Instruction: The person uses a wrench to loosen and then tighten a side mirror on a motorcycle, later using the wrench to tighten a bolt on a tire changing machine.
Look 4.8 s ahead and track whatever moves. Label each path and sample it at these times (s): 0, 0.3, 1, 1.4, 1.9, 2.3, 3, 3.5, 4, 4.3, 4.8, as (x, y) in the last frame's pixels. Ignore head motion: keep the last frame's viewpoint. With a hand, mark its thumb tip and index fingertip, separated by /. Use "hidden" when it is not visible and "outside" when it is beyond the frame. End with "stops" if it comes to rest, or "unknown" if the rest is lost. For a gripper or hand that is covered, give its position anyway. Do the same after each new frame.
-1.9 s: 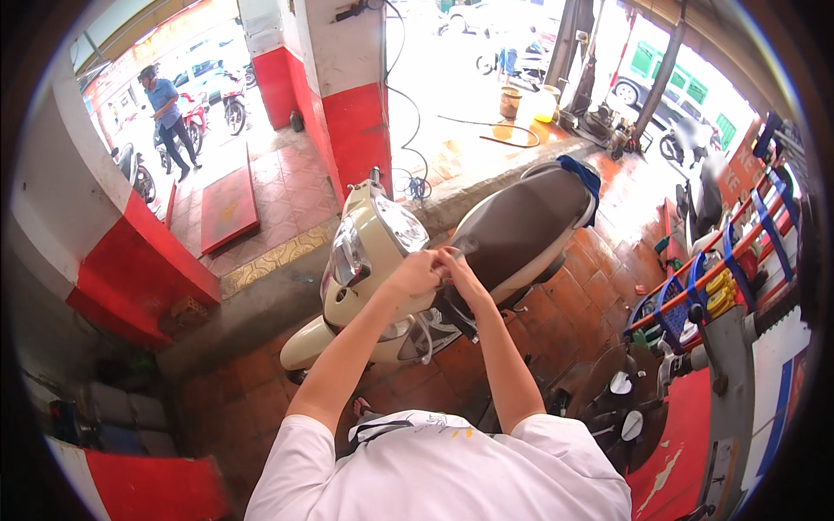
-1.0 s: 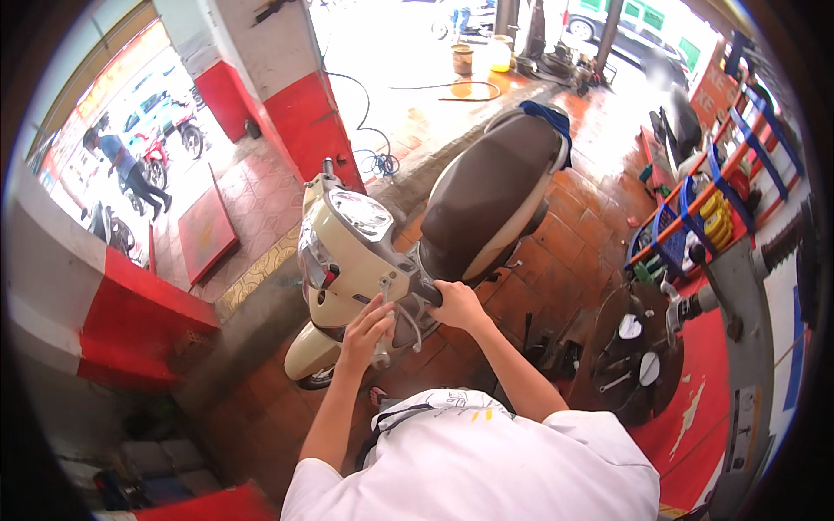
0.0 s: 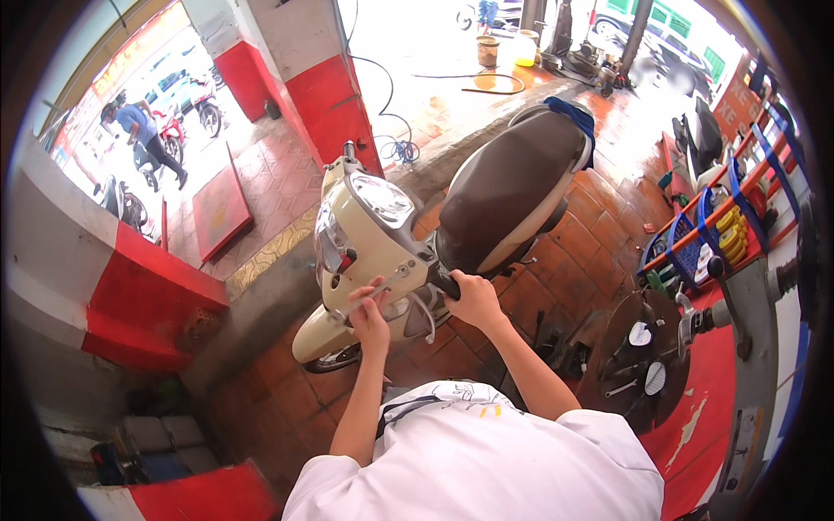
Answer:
silver combination wrench: (365, 298) (405, 315) (410, 229) (359, 278) (420, 309) (449, 257) (367, 286) (421, 310) (452, 270) (438, 235) (395, 248)
left hand: (365, 295)/(371, 289) (417, 317)/(412, 312) (408, 233)/(407, 237) (365, 277)/(364, 272) (416, 312)/(419, 302) (453, 269)/(443, 259) (372, 285)/(369, 283) (416, 309)/(423, 302) (451, 280)/(445, 270) (440, 246)/(429, 240) (393, 232)/(388, 233)
right hand: (447, 297)/(452, 282) (446, 297)/(453, 284) (439, 294)/(446, 277) (402, 280)/(407, 269) (412, 292)/(407, 260) (426, 279)/(438, 263) (403, 280)/(405, 264) (411, 287)/(409, 262) (423, 279)/(427, 265) (413, 285)/(422, 268) (402, 278)/(410, 266)

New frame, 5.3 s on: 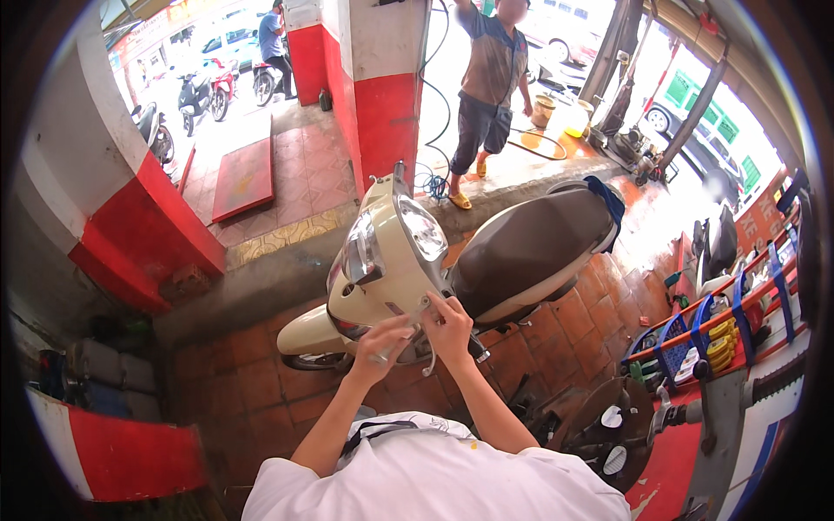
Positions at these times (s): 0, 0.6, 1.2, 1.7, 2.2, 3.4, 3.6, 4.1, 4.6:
silver combination wrench: (394, 341) (446, 256) (389, 313) (497, 395) (503, 399) (330, 243) (324, 223) (345, 193) (361, 181)
small metal mirror mount bolt: (425, 301) (430, 305) (436, 310) (556, 430) (565, 467) hidden hidden hidden hidden
small metal mirror mount bolt: hidden hidden hidden hidden hidden (347, 168) (347, 168) (347, 168) (373, 169)
left hand: (407, 341)/(410, 332) (462, 261)/(446, 269) (387, 288)/(395, 303) (512, 383)/(509, 398) (516, 386)/(514, 400) (329, 233)/(339, 234) (321, 215)/(329, 212) (346, 193)/(335, 195) (365, 181)/(354, 184)
right hand: (426, 312)/(430, 295) (419, 306)/(424, 301) (431, 320)/(432, 312) (555, 430)/(553, 429) (566, 464)/(562, 470) (349, 276)/(353, 265) (348, 236)/(344, 240) (371, 194)/(377, 199) (380, 207)/(413, 191)

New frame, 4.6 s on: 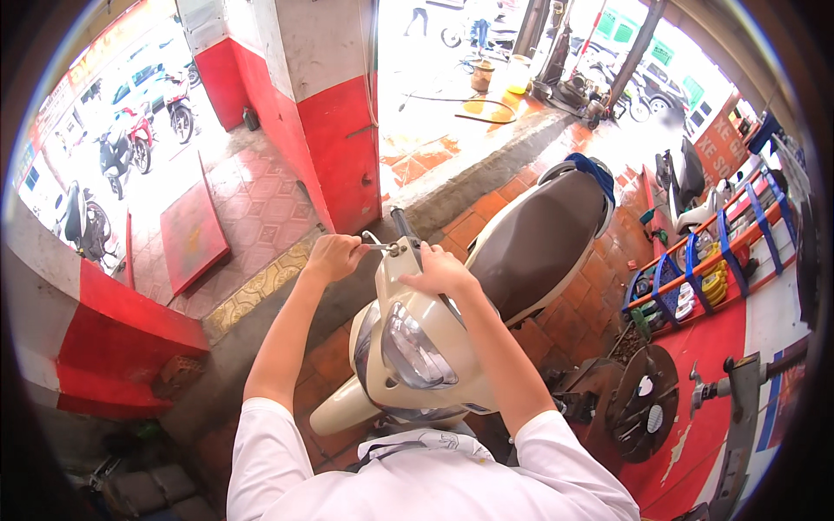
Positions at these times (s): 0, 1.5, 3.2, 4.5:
silver combination wrench: (361, 247) (359, 258) (380, 284) (365, 233)
left hand: (367, 247)/(352, 253) (378, 258)/(351, 263) (384, 281)/(377, 294) (383, 233)/(363, 240)
right hand: (402, 281)/(429, 244) (379, 214)/(387, 228) (381, 224)/(388, 235) (400, 255)/(395, 237)

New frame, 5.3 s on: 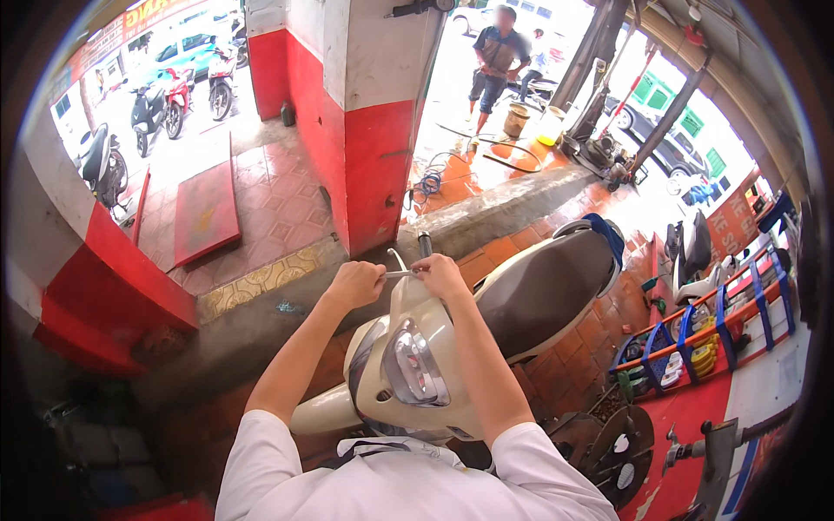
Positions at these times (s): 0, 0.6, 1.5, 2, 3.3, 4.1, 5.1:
silver combination wrench: (384, 275) (391, 293) (439, 283) (454, 256) (418, 304) (415, 245) (446, 278)
left hand: (383, 281)/(377, 280) (392, 307)/(397, 294) (429, 301)/(445, 292) (460, 263)/(456, 258) (425, 339)/(420, 315) (431, 229)/(424, 239) (451, 286)/(446, 279)
right hand: (418, 274)/(414, 267) (420, 272)/(410, 263) (450, 246)/(445, 246) (488, 243)/(489, 241) (443, 241)/(454, 233) (468, 239)/(473, 237) (479, 237)/(484, 234)

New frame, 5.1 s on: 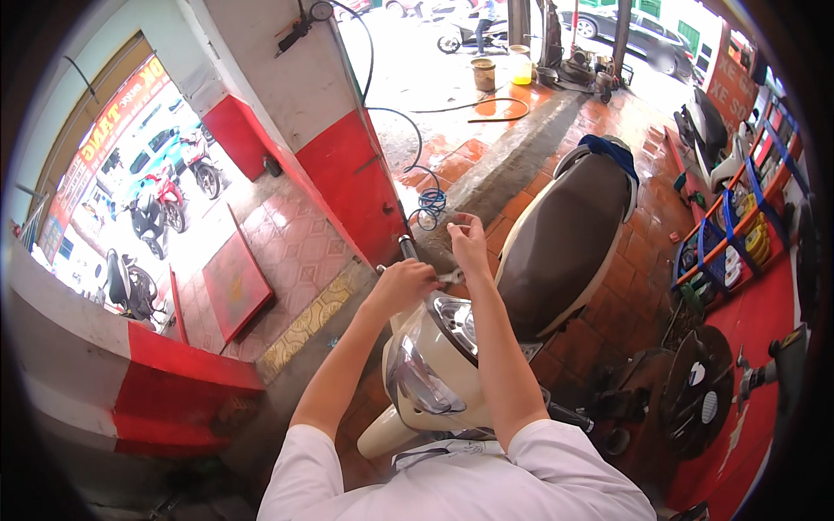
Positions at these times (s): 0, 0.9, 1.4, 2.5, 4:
silver combination wrench: (430, 279) (369, 319) (423, 288) (387, 328) (417, 264)
left hand: (438, 285)/(431, 280) (377, 312)/(380, 307) (431, 295)/(424, 287) (396, 309)/(399, 306) (401, 286)/(405, 274)
right hand: (450, 223)/(456, 216) (442, 227)/(450, 217) (445, 227)/(452, 218) (438, 233)/(444, 223) (408, 277)/(402, 265)

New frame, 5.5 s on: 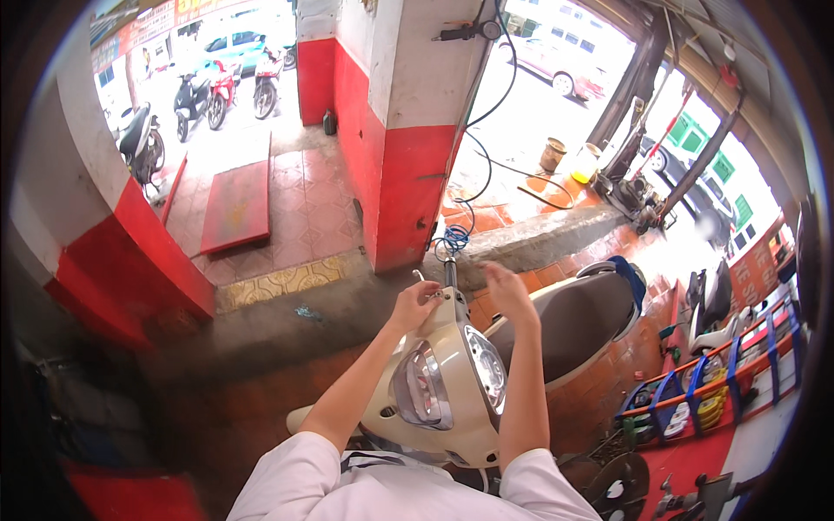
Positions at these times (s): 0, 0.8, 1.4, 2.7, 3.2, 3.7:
silver combination wrench: (495, 271) (472, 291) (463, 283) (461, 307) (469, 270) (459, 307)
right hand: (485, 268)/(479, 268) (449, 298)/(443, 287) (457, 283)/(461, 283) (451, 307)/(450, 297) (459, 285)/(451, 279) (453, 306)/(454, 300)

